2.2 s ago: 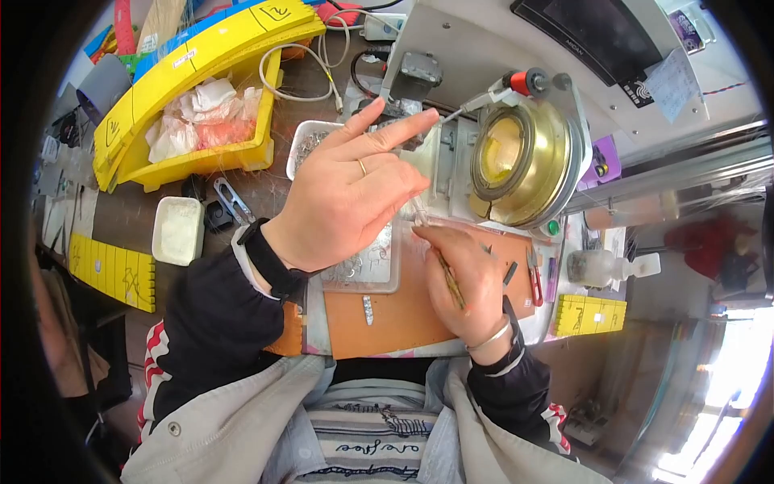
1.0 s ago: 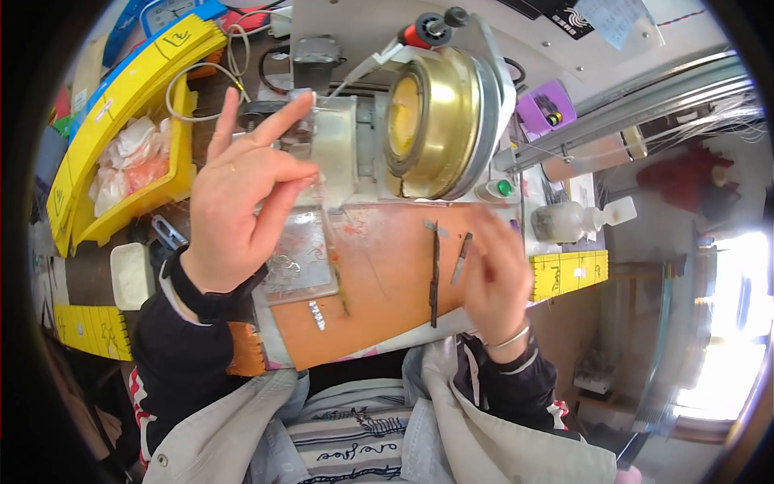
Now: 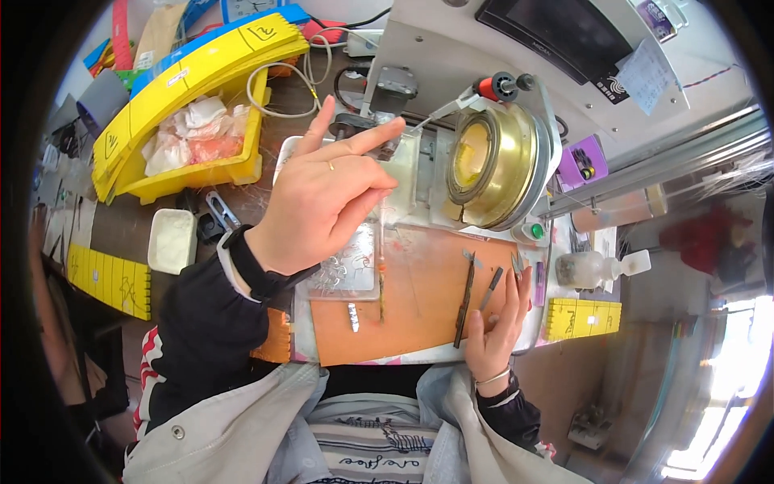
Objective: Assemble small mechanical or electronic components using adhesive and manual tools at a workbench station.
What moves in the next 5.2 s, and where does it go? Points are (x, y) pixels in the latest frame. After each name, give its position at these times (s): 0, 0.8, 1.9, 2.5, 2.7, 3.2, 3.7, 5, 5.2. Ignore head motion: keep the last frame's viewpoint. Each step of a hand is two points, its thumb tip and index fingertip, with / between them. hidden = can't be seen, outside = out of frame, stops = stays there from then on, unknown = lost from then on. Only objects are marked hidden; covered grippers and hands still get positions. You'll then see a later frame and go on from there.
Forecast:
left hand: (371, 189)/(381, 188) (371, 197)/(382, 198) (377, 208)/(389, 207) stops
right hand: (472, 311)/(510, 272) (467, 317)/(487, 286) (472, 321)/(478, 297) stops

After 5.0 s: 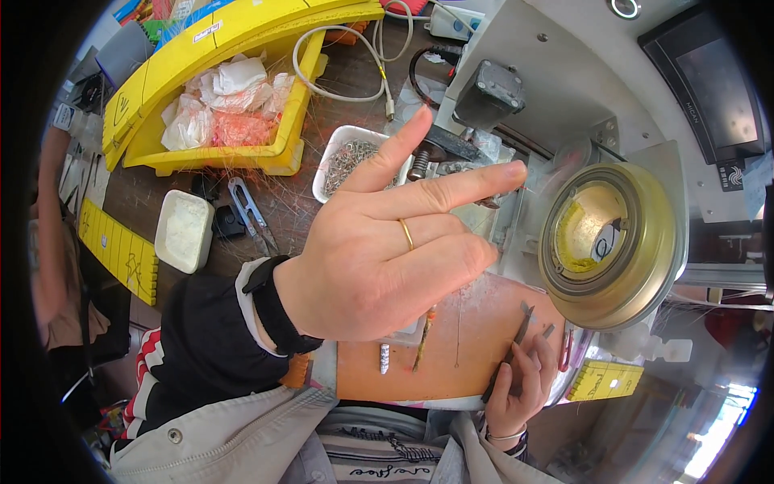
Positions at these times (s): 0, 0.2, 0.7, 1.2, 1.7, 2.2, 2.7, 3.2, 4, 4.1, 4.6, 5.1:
black craft knife: (514, 346) (514, 346) (514, 346) (514, 346) (514, 346) (514, 346) (514, 353) (552, 368) (630, 366) (631, 341) (606, 291) (616, 289)
left hand: (449, 254)/(461, 257) (448, 254)/(463, 256) (445, 231)/(465, 234) (453, 224)/(462, 235) (442, 214)/(455, 224) (430, 211)/(448, 217) (441, 208)/(460, 218) (445, 213)/(463, 220) (440, 272)/(478, 279) (444, 279)/(485, 280) (447, 293)/(486, 285) (450, 297)/(483, 284)
right hand: (504, 367)/(516, 350) (508, 367)/(518, 349) (565, 437)/(564, 393) outside unknown

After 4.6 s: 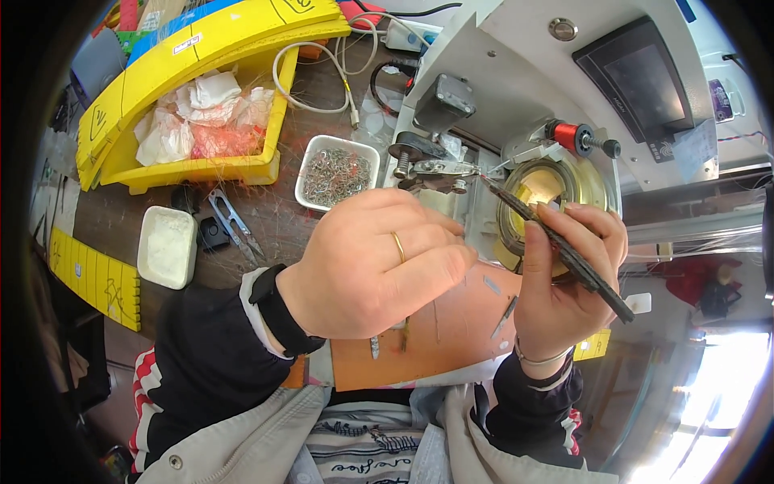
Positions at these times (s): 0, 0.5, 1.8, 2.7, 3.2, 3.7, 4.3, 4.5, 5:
black craft knife: (559, 247) (567, 245) (466, 308) stops
red-handled thread snips: (532, 307) (532, 307) (532, 307) (530, 298) (471, 323) (481, 252) (478, 233) (482, 239) (537, 335)
left hand: (428, 269)/(462, 254) (431, 272)/(460, 254) (132, 119)/(136, 118) (455, 159)/(492, 126) (417, 164)/(425, 142) (464, 163)/(456, 155) (474, 170)/(460, 165) (484, 177)/(470, 174) (476, 190)/(498, 182)
right hand: (516, 227)/(541, 212) (517, 224)/(543, 209) (525, 335)/(535, 311) (530, 309)/(534, 304) (473, 326)/(457, 308) (499, 221)/(461, 252) (487, 211)/(462, 239) (485, 213)/(463, 243) (553, 317)/(501, 304)

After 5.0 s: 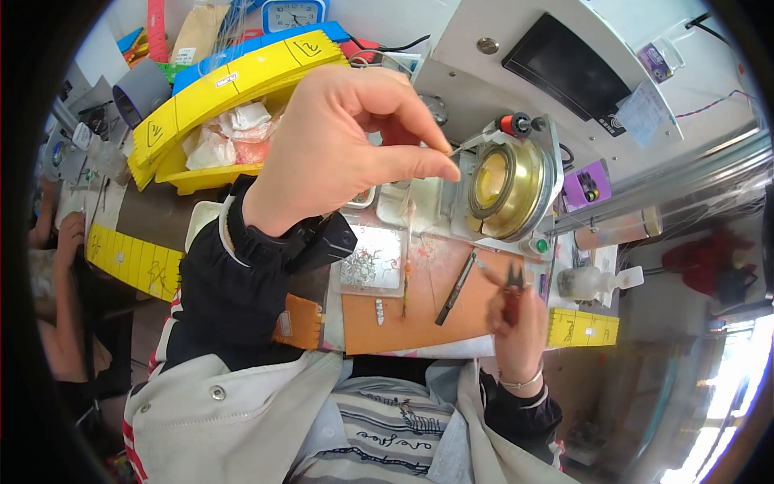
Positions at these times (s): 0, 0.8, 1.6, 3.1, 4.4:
red-handled thread snips: (513, 294) (537, 311) stops
small white glue bottle: (628, 278) (628, 278) (628, 278) (628, 278) (644, 323)
small hook with fishing line: hidden hidden (407, 178) (439, 220) (418, 232)
left hand: (422, 164)/(429, 154) (196, 139)/(197, 119) (385, 165)/(405, 186) (422, 229)/(430, 215) (400, 232)/(408, 222)
right hand: (530, 281)/(485, 276) (538, 307)/(551, 281) (434, 161)/(427, 163) (441, 217)/(436, 223) (654, 336)/(648, 325)

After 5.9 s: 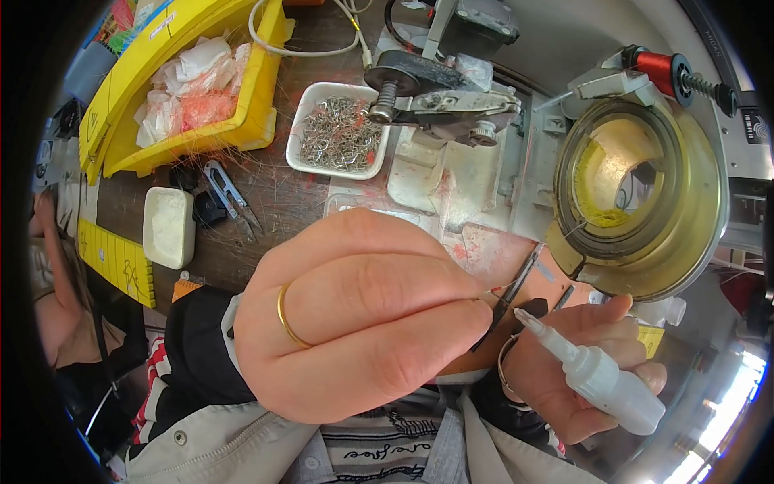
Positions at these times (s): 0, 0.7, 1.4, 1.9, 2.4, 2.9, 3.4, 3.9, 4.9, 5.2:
black craft knife: (513, 288) (513, 288) (513, 288) (505, 301) (586, 313) (589, 375) (534, 354) (527, 360) (527, 314) (527, 314)
small white glue bottle: (605, 382) (681, 430) (692, 312) (696, 318) stops
small hook with fishing line: (493, 293) (449, 243) (440, 235) (451, 254) (476, 260) (480, 277) (487, 274) (485, 280) (524, 194) (558, 102)
left hand: (446, 303)/(470, 311) (407, 236)/(439, 238) (413, 223)/(423, 229) (428, 240)/(439, 256) (415, 240)/(442, 253) (436, 275)/(456, 288) (441, 280)/(460, 293) (438, 288)/(454, 298) (475, 175)/(479, 167) (523, 92)/(526, 67)
right hand: (607, 438)/(617, 380) (622, 415)/(647, 338) (679, 306)/(680, 296) (493, 309)/(511, 302) (605, 327)/(592, 292) (600, 429)/(596, 398) (515, 399)/(539, 380) (520, 393)/(538, 386) (606, 352)/(635, 329) (658, 239)/(666, 211)

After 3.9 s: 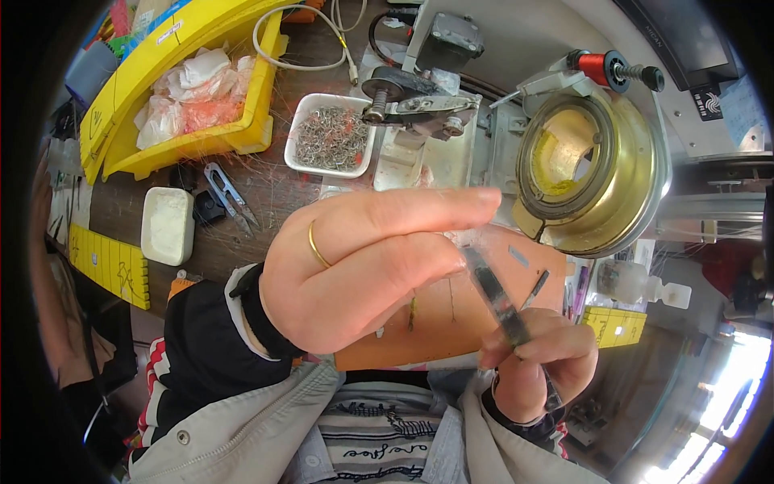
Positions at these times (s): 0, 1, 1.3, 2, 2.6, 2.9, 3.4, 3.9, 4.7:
black craft knife: (508, 317) (508, 297) stops
small hook with fishing line: (463, 247) (488, 171) (514, 101) (591, 239) (607, 397) hidden hidden hidden (570, 396)
left hand: (424, 260)/(438, 260) (449, 157)/(452, 150) (486, 95)/(487, 75) (517, 168)/(570, 93) (587, 413)/(611, 412) (556, 304)/(632, 314) (149, 171)/(157, 152) (486, 329)/(501, 333) (566, 393)/(575, 393)
right hand: (507, 358)/(523, 347) (587, 328)/(612, 304) (621, 214)/(626, 190) (595, 249)/(595, 244) (593, 394)/(602, 384) (634, 278)/(655, 260) (680, 258)/(679, 254) (579, 396)/(576, 391) (561, 398)/(573, 401)

